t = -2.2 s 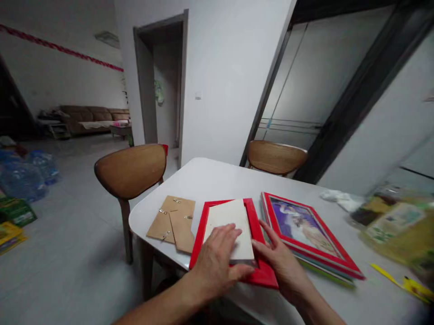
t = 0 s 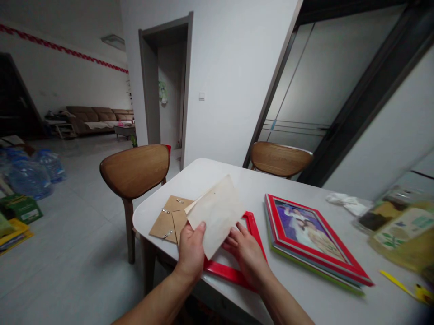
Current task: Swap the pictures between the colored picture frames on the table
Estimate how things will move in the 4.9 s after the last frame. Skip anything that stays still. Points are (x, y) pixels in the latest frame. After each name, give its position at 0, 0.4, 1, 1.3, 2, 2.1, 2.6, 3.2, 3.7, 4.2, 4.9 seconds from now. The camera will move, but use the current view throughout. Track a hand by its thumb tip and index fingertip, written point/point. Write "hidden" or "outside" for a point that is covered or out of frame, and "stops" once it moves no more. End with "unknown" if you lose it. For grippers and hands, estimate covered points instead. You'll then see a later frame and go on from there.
red picture frame: (233, 246) (233, 246) (233, 246) (233, 246) (233, 246) (233, 246) (233, 246) (233, 246) (233, 246) (229, 237) (226, 239)
wedding photo of a couple in red dress and dark suit: (216, 215) (239, 240) (236, 237) (238, 236) (230, 238) (230, 238) (229, 238) (232, 240) (232, 240) hidden hidden
brown frame backing board with stand: (174, 220) (174, 220) (174, 220) (174, 220) (174, 220) (174, 220) (174, 220) (175, 221) (222, 235) (228, 236) (224, 238)
left hand: (207, 221)/(209, 212) (212, 241)/(211, 221) (216, 255)/(218, 235) (216, 256)/(217, 234) (216, 259)/(219, 239) (216, 259)/(218, 239) (209, 258)/(213, 236) (161, 251)/(167, 229) (216, 264)/(218, 238) (220, 259)/(221, 247) (224, 276)/(218, 261)
right hand: (232, 225)/(229, 216) (256, 238)/(248, 224) (252, 233)/(242, 225) unknown

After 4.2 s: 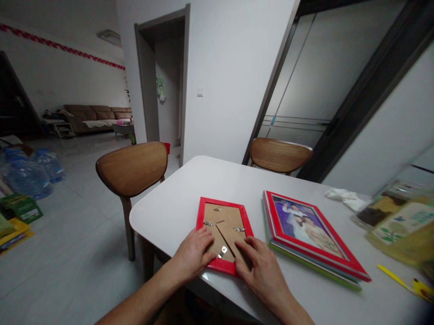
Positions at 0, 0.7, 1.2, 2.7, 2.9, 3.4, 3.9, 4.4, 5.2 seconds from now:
red picture frame: (225, 235) (223, 236) (223, 236) (223, 236) (223, 236) (224, 242) (234, 217) (309, 206) (307, 220)
wedding photo of a couple in red dress and dark suit: hidden hidden hidden hidden hidden hidden hidden (295, 203) (301, 219)
brown frame backing board with stand: (224, 233) (220, 235) (220, 235) (220, 235) (220, 235) (222, 241) (241, 208) hidden hidden
left hand: (217, 256)/(218, 244) (220, 273)/(214, 258) (215, 271)/(211, 259) (216, 275)/(209, 261) (216, 275)/(209, 261) (215, 281)/(213, 257) (217, 241)/(212, 244) (280, 206)/(265, 186) (278, 231)/(274, 220)
right hand: (239, 257)/(235, 242) (225, 267)/(217, 253) (243, 234)/(238, 233) (213, 217)/(210, 218) (218, 210)/(218, 213) (222, 203)/(223, 208) (243, 227)/(229, 226) (319, 213)/(312, 211) (336, 241)/(323, 237)

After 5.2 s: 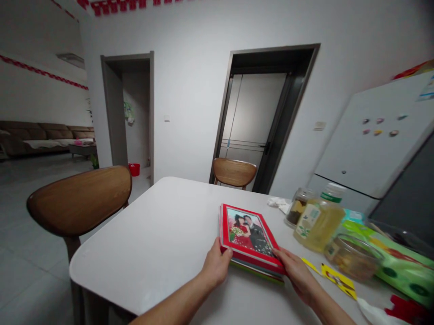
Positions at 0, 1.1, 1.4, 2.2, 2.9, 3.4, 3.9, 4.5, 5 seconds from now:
red picture frame: (248, 234) (196, 208) (196, 208) (196, 208) (194, 213) (225, 242) (205, 294) (198, 290) (197, 288)
wedding photo of a couple in red dress and dark suit: (248, 232) (190, 201) (190, 201) (190, 201) (187, 207) hidden hidden hidden hidden
brown frame backing board with stand: hidden hidden hidden hidden hidden hidden (192, 294) (185, 286) (180, 282)
left hand: (229, 249)/(226, 238) (184, 217)/(174, 199) (214, 207)/(195, 167) (185, 191)/(197, 217) (190, 221)/(194, 220) (209, 296)/(214, 271) outside/(214, 322) (190, 319)/(194, 286) (174, 285)/(175, 259)
right hand: (270, 249)/(263, 246) (214, 222)/(226, 203) (211, 209)/(230, 175) unknown

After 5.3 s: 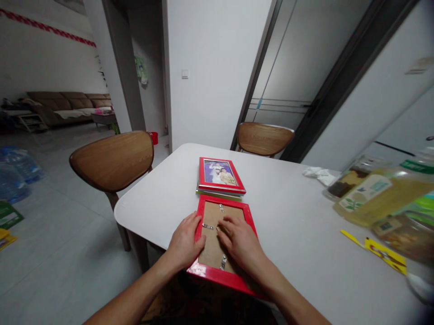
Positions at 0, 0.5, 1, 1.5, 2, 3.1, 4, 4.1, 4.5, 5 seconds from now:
red picture frame: (226, 243) (226, 243) (226, 243) (226, 243) (226, 243) (234, 242) (238, 243) stops
wedding photo of a couple in red dress and dark suit: hidden hidden hidden hidden hidden (232, 240) (230, 226) (222, 213) (201, 227) (208, 229)
brown frame backing board with stand: (221, 241) (221, 241) (221, 241) (221, 241) (226, 236) (167, 223) stops
left hand: (203, 235)/(202, 216) (202, 235)/(203, 216) (202, 234)/(203, 216) (202, 234)/(204, 215) (203, 234)/(202, 215) (155, 210)/(152, 199) (236, 258)/(248, 233) (220, 245)/(226, 218) (184, 242)/(181, 220) (197, 259)/(202, 232)
right hand: (221, 229)/(218, 224) (215, 214)/(214, 212) (223, 212)/(219, 205) (224, 261)/(218, 260) (228, 242)/(224, 228) (256, 229)/(257, 214) (253, 225)/(260, 207) (255, 226)/(260, 209) (261, 229)/(261, 215) (260, 229)/(261, 219)

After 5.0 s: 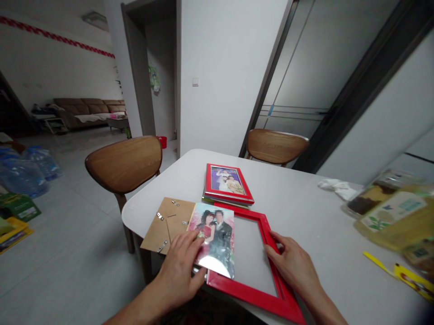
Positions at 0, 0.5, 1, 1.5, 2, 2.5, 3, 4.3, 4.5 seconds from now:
red picture frame: (245, 254) (245, 254) (245, 254) (245, 254) (245, 254) (245, 254) (245, 254) (241, 248) (234, 244)
wedding photo of a couple in red dress and dark suit: (212, 237) (213, 238) (213, 208) (260, 256) (250, 250) (245, 250) (245, 249) hidden hidden
brown frame backing board with stand: (168, 226) (168, 226) (168, 226) (168, 226) (168, 226) (168, 226) (173, 229) (242, 245) (234, 242)
left hand: (200, 268)/(207, 240) (202, 261)/(215, 245) (195, 218)/(201, 210) (224, 275)/(224, 239) (230, 291)/(232, 254) (241, 291)/(235, 258) (158, 258)/(164, 229) (237, 282)/(233, 254) (223, 263)/(224, 247)
right hand: (269, 243)/(270, 232) (269, 244)/(269, 234) (249, 238)/(242, 230) (276, 237)/(269, 220) (263, 231)/(256, 225) (260, 235)/(260, 226) (194, 242)/(194, 228) (258, 272)/(250, 252) (245, 263)/(239, 245)

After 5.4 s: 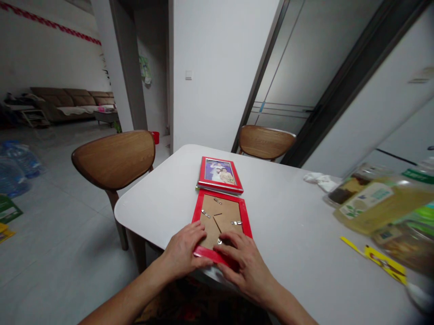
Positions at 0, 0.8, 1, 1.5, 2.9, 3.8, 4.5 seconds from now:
red picture frame: (224, 229) (224, 229) (224, 229) (224, 229) (224, 233) (232, 233) (227, 232)
left hand: (213, 265)/(209, 236) (212, 268)/(205, 248) (212, 268)/(205, 247) (212, 268)/(205, 247) (230, 279)/(228, 252) (214, 250)/(202, 214) (207, 268)/(203, 228)
right hand: (222, 260)/(215, 246) (240, 221)/(236, 222) (241, 223)/(236, 224) (208, 213)/(206, 215) (246, 210)/(246, 207) (255, 226)/(257, 216) (250, 237)/(248, 225)

